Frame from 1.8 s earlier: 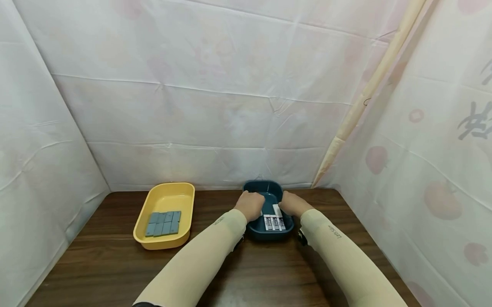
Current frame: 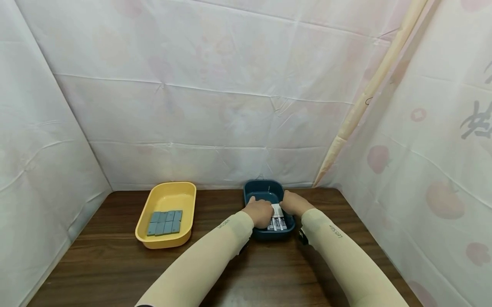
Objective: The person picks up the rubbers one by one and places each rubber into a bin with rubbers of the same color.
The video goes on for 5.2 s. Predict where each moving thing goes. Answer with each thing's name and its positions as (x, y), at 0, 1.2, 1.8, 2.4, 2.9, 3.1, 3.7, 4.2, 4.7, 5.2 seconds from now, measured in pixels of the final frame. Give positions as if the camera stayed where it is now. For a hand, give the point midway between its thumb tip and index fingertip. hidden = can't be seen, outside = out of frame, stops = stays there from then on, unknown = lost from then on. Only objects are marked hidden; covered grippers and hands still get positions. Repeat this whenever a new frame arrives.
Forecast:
white rubber: hidden hidden (237, 220) (236, 215) (243, 197) (250, 197) (260, 204) (268, 210) stops
left hand: (269, 220) (241, 217) (234, 224) (235, 219) (241, 202) (251, 200) (262, 211) (260, 218) (262, 219) (262, 214)

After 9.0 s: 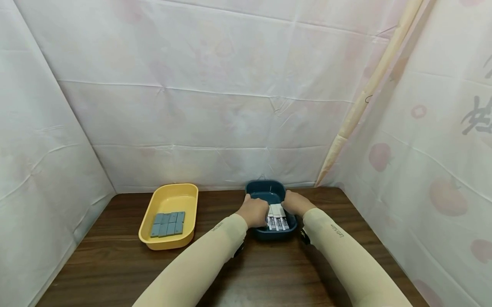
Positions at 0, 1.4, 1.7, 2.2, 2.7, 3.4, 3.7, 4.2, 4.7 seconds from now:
white rubber: hidden (246, 219) (246, 219) (245, 218) (245, 195) (255, 203) (259, 206) (265, 212) (265, 214)
left hand: (266, 224) (243, 224) (241, 225) (241, 223) (244, 200) (261, 208) (262, 211) (261, 215) (260, 216)

